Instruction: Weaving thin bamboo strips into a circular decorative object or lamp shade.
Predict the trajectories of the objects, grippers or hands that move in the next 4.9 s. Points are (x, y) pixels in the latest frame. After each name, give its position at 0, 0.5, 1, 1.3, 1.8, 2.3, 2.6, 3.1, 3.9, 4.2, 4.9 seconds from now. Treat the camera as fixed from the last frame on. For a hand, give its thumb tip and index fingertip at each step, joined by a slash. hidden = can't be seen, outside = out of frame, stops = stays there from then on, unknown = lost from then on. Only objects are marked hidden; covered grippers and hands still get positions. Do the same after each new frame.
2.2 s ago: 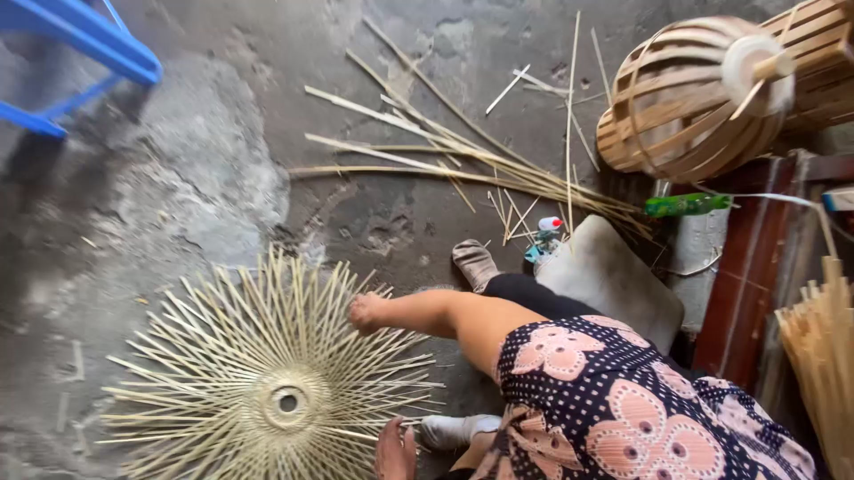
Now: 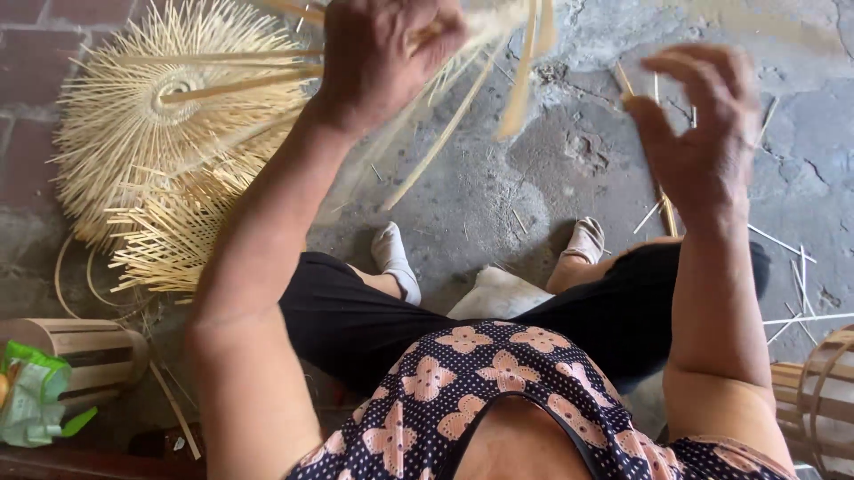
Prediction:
woven bamboo disc with long radiating strips: (434, 53) (496, 250) (496, 235) (492, 234) (483, 235) (480, 234) (479, 235) (482, 233) (525, 230) (553, 234) (496, 232)
left hand: (468, 16)/(439, 5) (450, 174)/(450, 163) (468, 145)/(445, 131) (467, 147)/(439, 119) (473, 162)/(467, 153) (486, 107)/(496, 65) (508, 131)/(495, 84) (489, 130)/(485, 107) (534, 125)/(535, 119) (558, 120)/(554, 102) (523, 120)/(520, 85)
right hand: (634, 115)/(650, 71) (579, 157)/(684, 110) (521, 149)/(557, 149) (500, 133)/(512, 120) (491, 153)/(508, 141) (498, 171)/(513, 149) (502, 171)/(506, 157) (521, 151)/(531, 145) (540, 138)/(543, 111) (557, 140)/(566, 128) (538, 157)/(554, 154)

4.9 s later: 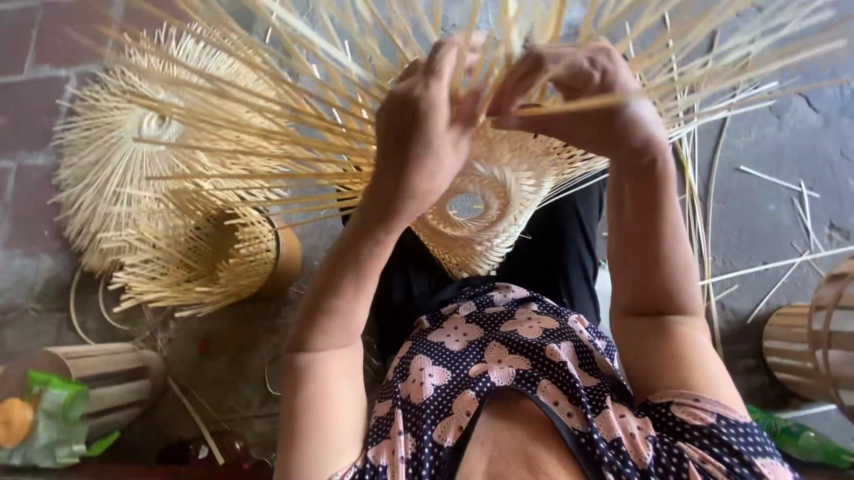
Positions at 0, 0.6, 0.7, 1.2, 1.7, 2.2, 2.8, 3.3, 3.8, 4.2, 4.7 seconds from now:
left hand: (478, 83)/(467, 45) (506, 94)/(490, 35) (508, 90)/(495, 70) (484, 80)/(481, 64) (491, 87)/(487, 53) (515, 101)/(502, 113) (510, 77)/(498, 93) (537, 97)/(518, 47) (552, 112)/(551, 123) (535, 94)/(545, 76) (532, 94)/(536, 60)
right hand: (496, 121)/(512, 115) (526, 132)/(530, 117) (523, 103)/(542, 97) (540, 119)/(548, 120) (526, 92)/(536, 80) (509, 73)/(529, 59) (523, 88)/(541, 64) (538, 127)/(551, 116) (541, 90)/(564, 55) (534, 64)/(565, 18) (576, 88)/(608, 57)

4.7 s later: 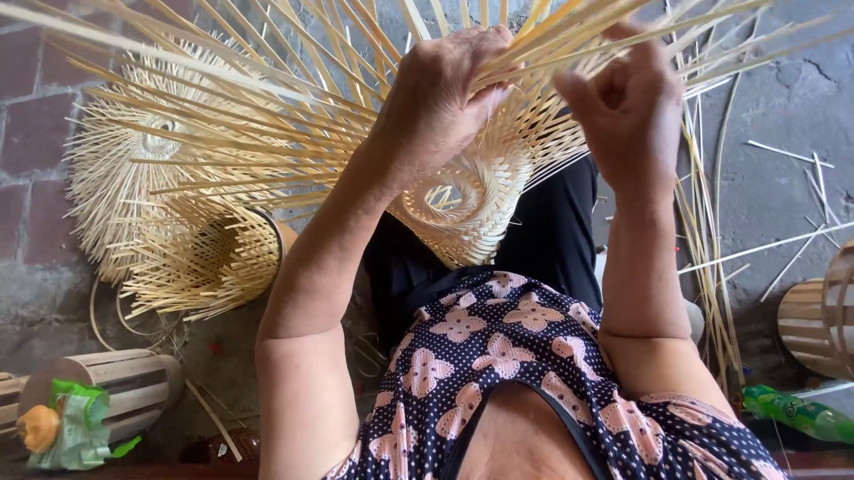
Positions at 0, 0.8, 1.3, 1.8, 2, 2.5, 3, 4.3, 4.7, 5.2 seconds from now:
woven bamboo disc with long radiating strips: (446, 197) (445, 197) (438, 198) (440, 198) (442, 198) (488, 215) (460, 196) (462, 191) (454, 193) (453, 185)
left hand: (519, 86)/(520, 50) (508, 91)/(517, 21) (513, 93)/(513, 51) (496, 92)/(499, 59) (503, 90)/(509, 47) (518, 95)/(521, 82) (522, 76)/(526, 67) (450, 77)/(444, 70) (444, 80)/(433, 81) (393, 61)/(355, 25)
right hand: (565, 76)/(597, 42) (528, 133)/(537, 120) (540, 136)/(545, 125) (541, 90)/(544, 69) (559, 120)/(567, 120) (551, 76)/(558, 63) (562, 112)/(583, 88) (525, 88)/(565, 8) (489, 87)/(508, 56) (469, 61)/(483, 48)

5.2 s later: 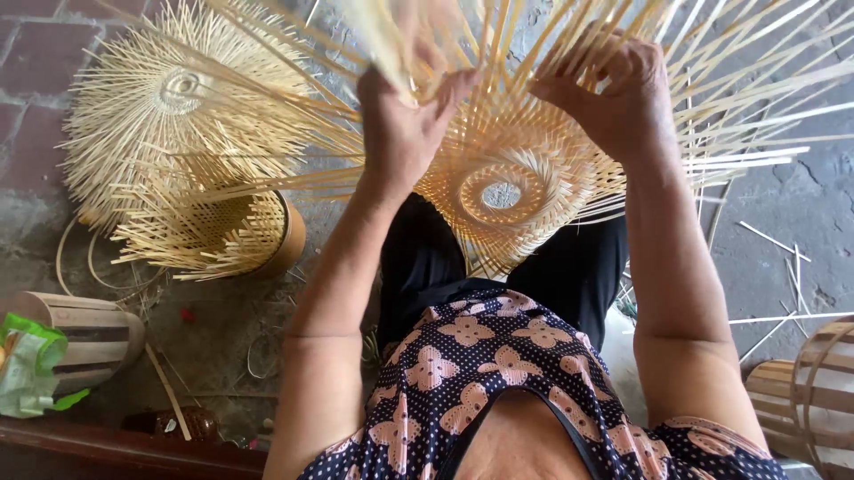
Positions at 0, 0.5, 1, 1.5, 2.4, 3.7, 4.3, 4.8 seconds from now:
woven bamboo disc with long radiating strips: (499, 195) (497, 198) (503, 194) (500, 199) (498, 200) (536, 214) (547, 214) (501, 185)
left hand: (472, 71)/(445, 32) (525, 68)/outside (524, 84)/(513, 78) (539, 85)/(526, 71) (531, 92)/(522, 81) (548, 111)/(538, 97) (584, 93)/(565, 49) (541, 69)/(545, 38)
right hand: (537, 85)/(552, 76) (519, 100)/(533, 88) (539, 98)/(546, 86) (557, 92)/(565, 87) (533, 89)/(551, 93) (548, 87)/(556, 43) (572, 126)/(568, 113) (556, 98)/(566, 88)

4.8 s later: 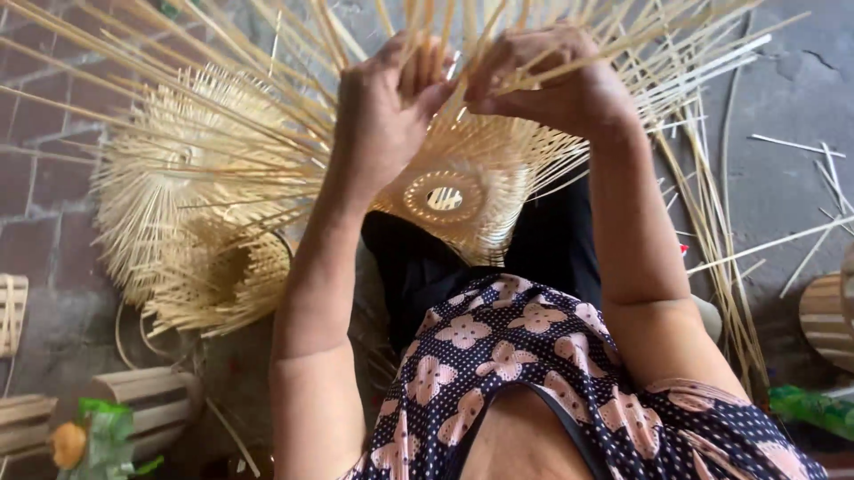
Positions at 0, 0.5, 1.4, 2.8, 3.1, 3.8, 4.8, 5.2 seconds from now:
left hand: (454, 78)/(447, 48) (460, 96)/(446, 80) (466, 75)/(460, 36) (477, 126)/(479, 86) (484, 108)/(481, 79) (495, 92)/(484, 28) (508, 96)/(509, 69) (512, 96)/(505, 81)
right hand: (474, 104)/(481, 92) (464, 90)/(478, 62) (493, 107)/(503, 95) (499, 80)/(533, 41) (479, 63)/(497, 68) (500, 111)/(515, 112) (512, 76)/(525, 55) (511, 94)/(523, 61)

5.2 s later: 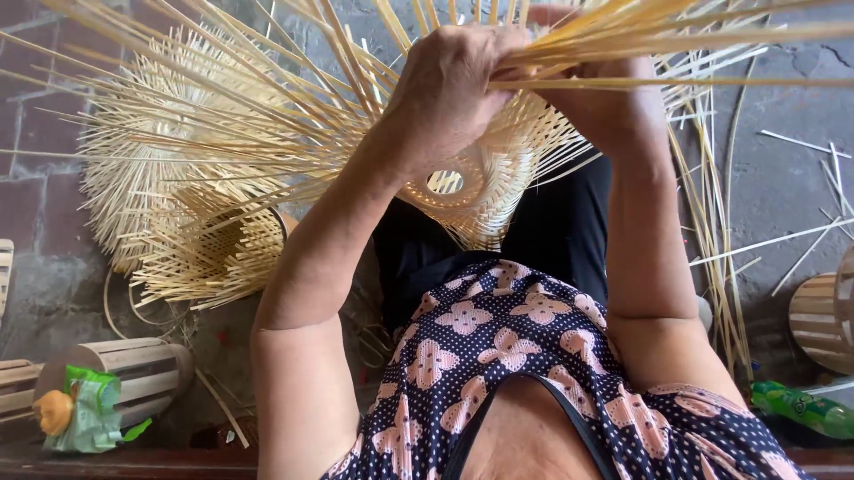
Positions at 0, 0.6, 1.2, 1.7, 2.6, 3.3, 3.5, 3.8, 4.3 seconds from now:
left hand: (528, 75)/(523, 57) (509, 72)/(536, 53) (469, 39)/(461, 23) (427, 67)/(418, 49) (412, 58)/(394, 33) (427, 71)/(392, 31) (457, 54)/outside (443, 78)/(432, 76) (455, 80)/(444, 75)
right hand: (527, 72)/(542, 36) (509, 75)/(537, 24) outside (484, 61)/outside (453, 71)/(469, 49) (463, 50)/(476, 29) (463, 86)/(478, 68) (476, 15)/(461, 18) (455, 62)/(461, 33)

